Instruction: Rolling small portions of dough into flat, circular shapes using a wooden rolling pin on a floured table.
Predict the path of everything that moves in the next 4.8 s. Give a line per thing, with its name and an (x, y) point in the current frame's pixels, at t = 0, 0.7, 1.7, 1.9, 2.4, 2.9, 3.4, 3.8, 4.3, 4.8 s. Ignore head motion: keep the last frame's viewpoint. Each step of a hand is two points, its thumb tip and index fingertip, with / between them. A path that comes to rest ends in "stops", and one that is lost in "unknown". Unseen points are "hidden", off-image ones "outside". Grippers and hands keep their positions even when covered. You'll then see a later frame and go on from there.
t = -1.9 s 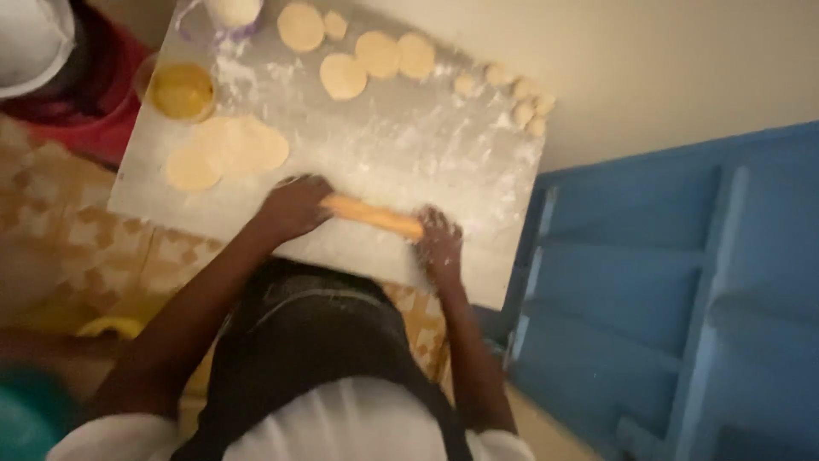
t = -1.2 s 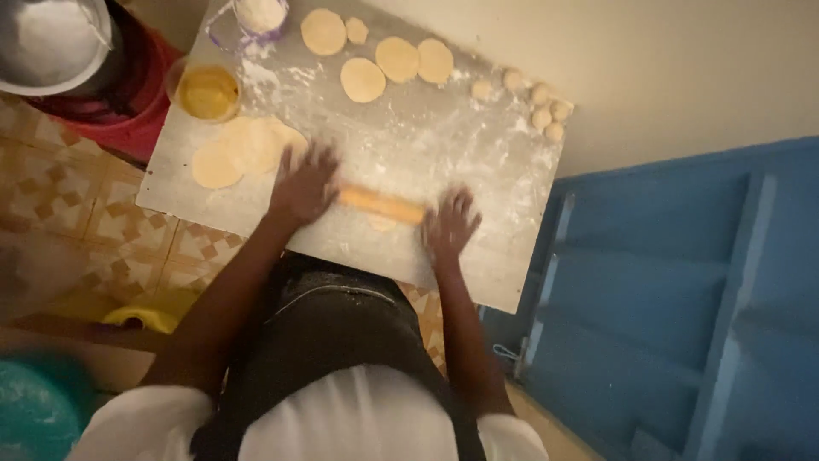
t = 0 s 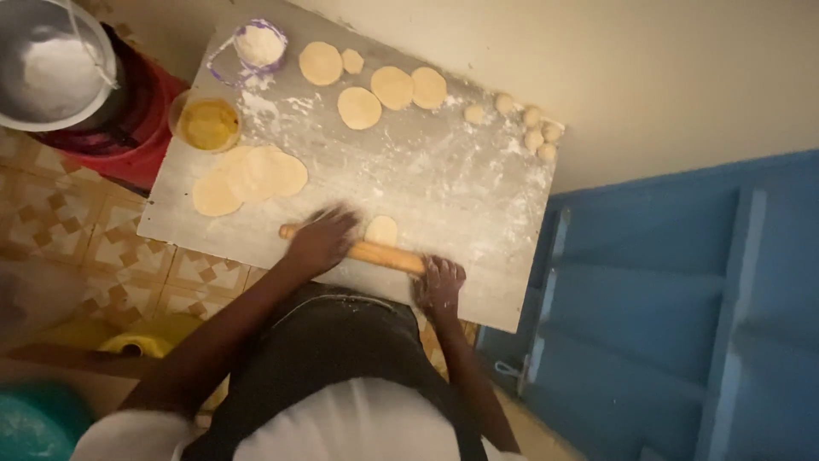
wooden rolling pin: (371, 252) (411, 269) (365, 237) (362, 236) (355, 221) (356, 221) (352, 239) (345, 242) (359, 216) (357, 222)
flat dough disc: (381, 232) (352, 159) hidden hidden (366, 238) stops
left hand: (352, 243)/(356, 220) (346, 163)/(342, 157) (314, 237)/(316, 219) (308, 240)/(313, 214) (300, 211)/(293, 177) (304, 209)/(298, 176) (303, 249)/(292, 214) (292, 251)/(285, 216) (309, 199)/(304, 162) (310, 217)/(303, 177)
right hand: (413, 278)/(425, 257) (445, 307)/(459, 292) (418, 237)/(422, 206) (416, 229)/(422, 198) (409, 201)/(421, 173) (415, 207)/(430, 185) (405, 230)/(416, 199) (396, 249)/(408, 219) (411, 199)/(428, 176) (406, 221)/(423, 191)

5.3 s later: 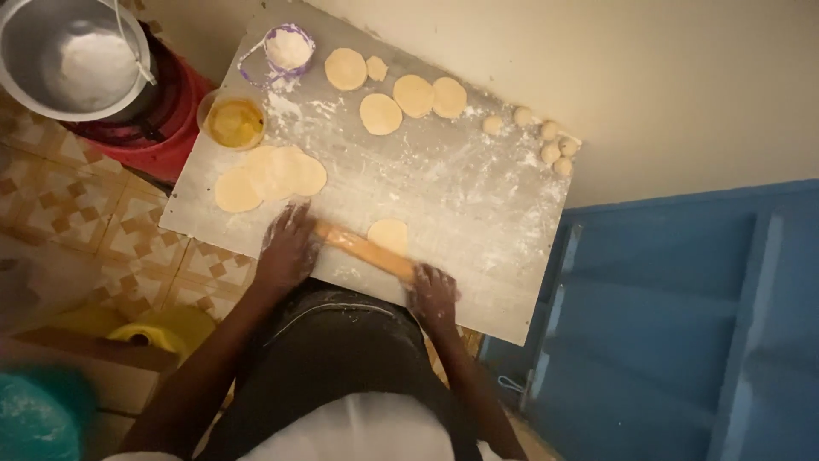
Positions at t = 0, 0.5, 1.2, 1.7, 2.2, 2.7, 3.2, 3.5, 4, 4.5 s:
wooden rolling pin: (369, 252) (438, 200) (420, 220) (420, 220) (420, 220) (420, 220) (420, 220) (430, 206) (497, 164) (524, 175)
flat dough disc: (388, 237) (396, 240) (367, 235) (343, 226) (331, 235) (306, 227) (360, 225) stops
left hand: (318, 249)/(317, 221) (388, 229)/(385, 212) (360, 229)/(358, 208) (341, 214)/(337, 198) (324, 229)/(326, 220) (295, 218)/(298, 210) (336, 223)/(336, 210) (316, 221)/(316, 208) (307, 222)/(312, 213) (247, 193)/(256, 193)
right hand: (410, 287)/(420, 263) (446, 238)/(464, 223) (385, 228)/(381, 223) (355, 234)/(352, 225) (349, 238)/(347, 228) (315, 224)/(316, 215) (404, 225)/(413, 214) (443, 238)/(453, 215) (499, 195)/(518, 177) (526, 188)/(551, 189)

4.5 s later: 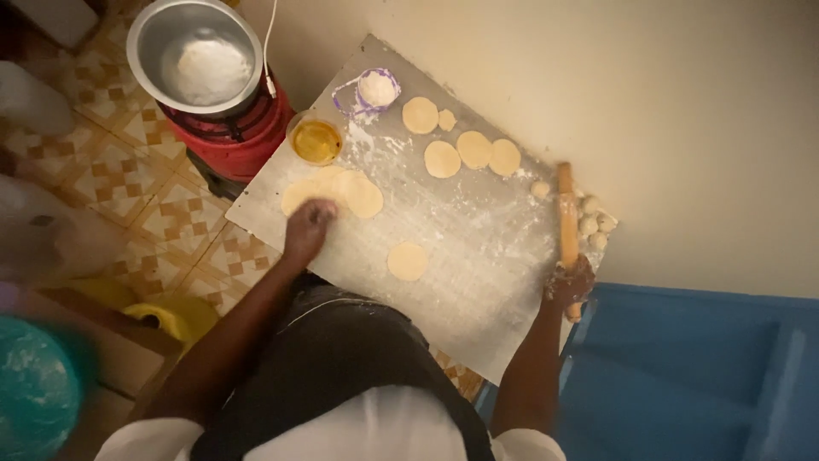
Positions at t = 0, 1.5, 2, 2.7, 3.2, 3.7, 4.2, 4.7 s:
plastic cup of oil: (315, 141) (371, 211) (328, 165) (311, 133) (323, 123) stops
left hand: (327, 204)/(332, 205) (348, 214)/(346, 198) (303, 174)/(302, 162) (292, 139)/(290, 135) (301, 134)/(296, 133) (305, 136)/(305, 135) (301, 140)/(301, 137) (366, 193)/(362, 172)
right hand: (565, 251)/(590, 258) (396, 242)/(391, 230) (397, 292)/(404, 258) (392, 278)/(398, 244) (391, 267)/(404, 235) (401, 285)/(414, 256) (413, 290)/(423, 265) (393, 257)/(400, 224)

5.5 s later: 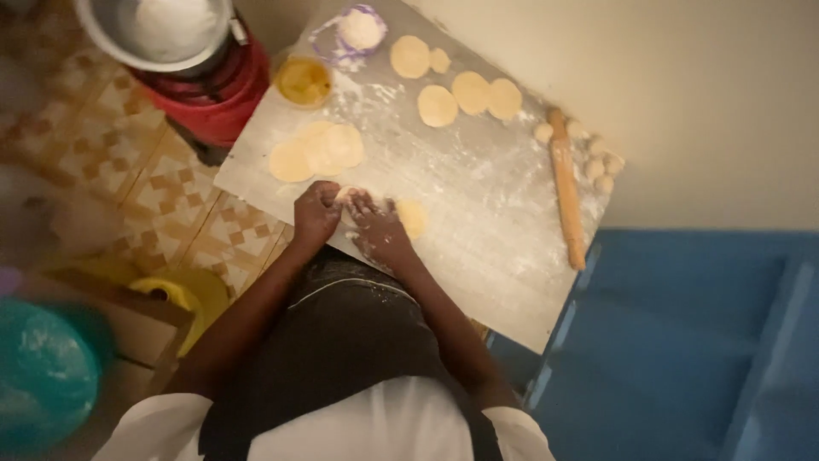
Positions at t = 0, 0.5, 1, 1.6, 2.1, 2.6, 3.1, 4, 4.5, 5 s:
flat dough disc: (339, 145) (339, 145) (339, 145) (339, 145) (339, 145) (339, 145) (339, 145) (339, 145) (358, 134) (407, 235)
left hand: (340, 202)/(336, 188) (316, 209)/(330, 192) (314, 214)/(321, 199) (320, 210)/(321, 194) (332, 217)/(325, 197) (333, 219)/(326, 197) (318, 214)/(321, 193) (340, 143)/(329, 125) (366, 143)/(360, 140) (408, 231)/(407, 219)
right hand: (352, 241)/(346, 204) (337, 214)/(333, 185) (294, 116)/(292, 93) (341, 242)/(340, 205) (344, 260)/(337, 222) (337, 255)/(334, 220) (345, 240)/(345, 205) (408, 236)/(403, 218) (482, 227)/(475, 208) (415, 230)/(413, 227)

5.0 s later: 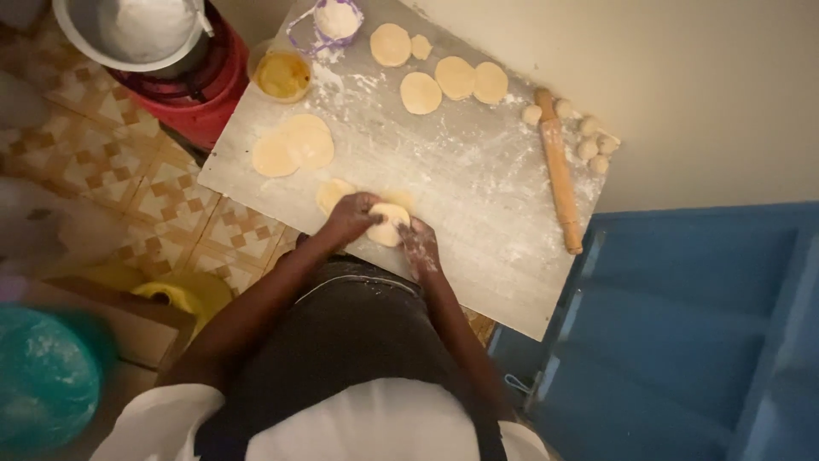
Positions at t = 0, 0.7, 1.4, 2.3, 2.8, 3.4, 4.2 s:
flat dough disc: (389, 224) (397, 208) (402, 209) (406, 212) (411, 211) (419, 198) (409, 215)
left hand: (387, 219)/(386, 207) (390, 201)/(392, 190) (399, 208)/(394, 197) (406, 203)/(409, 193) (408, 209)/(411, 193) (409, 197)/(411, 181) (406, 208)/(408, 193)
right hand: (395, 218)/(395, 216) (404, 207)/(410, 202) (406, 218)/(413, 187) (422, 207)/(421, 196) (427, 197)/(425, 194) (437, 192)/(430, 186) (421, 210)/(417, 201)

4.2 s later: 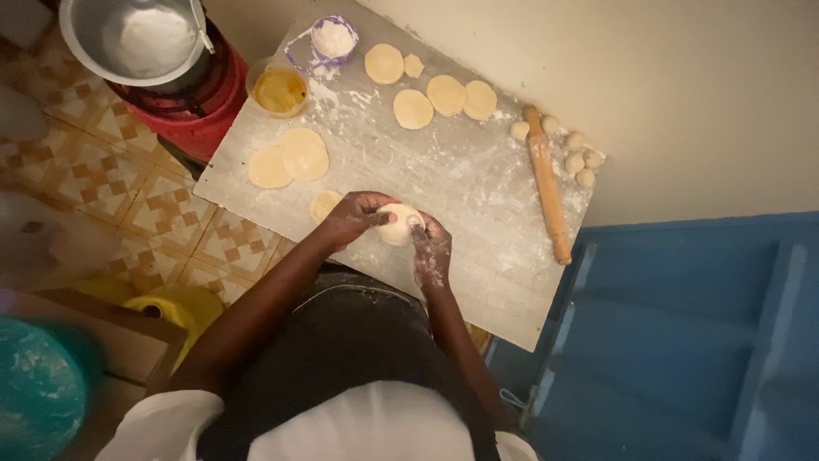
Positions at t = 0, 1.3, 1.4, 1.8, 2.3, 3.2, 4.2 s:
flat dough disc: (399, 224) (378, 219) (377, 217) (357, 208) (358, 104) (365, 104) (365, 104)
flat dough disc: (302, 154) (302, 154) (302, 154) (302, 154) (290, 153) (354, 195) (323, 205)
left hand: (396, 218)/(398, 203) (381, 215)/(381, 204) (376, 211)/(377, 200) (350, 200)/(350, 193) (281, 159)/(282, 151) (344, 185)/(345, 177) (301, 207)/(309, 206)
right hand: (411, 219)/(408, 211) (395, 222)/(393, 208) (396, 221)/(393, 207) (367, 209)/(369, 201) (367, 129)/(366, 112) (364, 196)/(365, 181) (331, 221)/(320, 217)

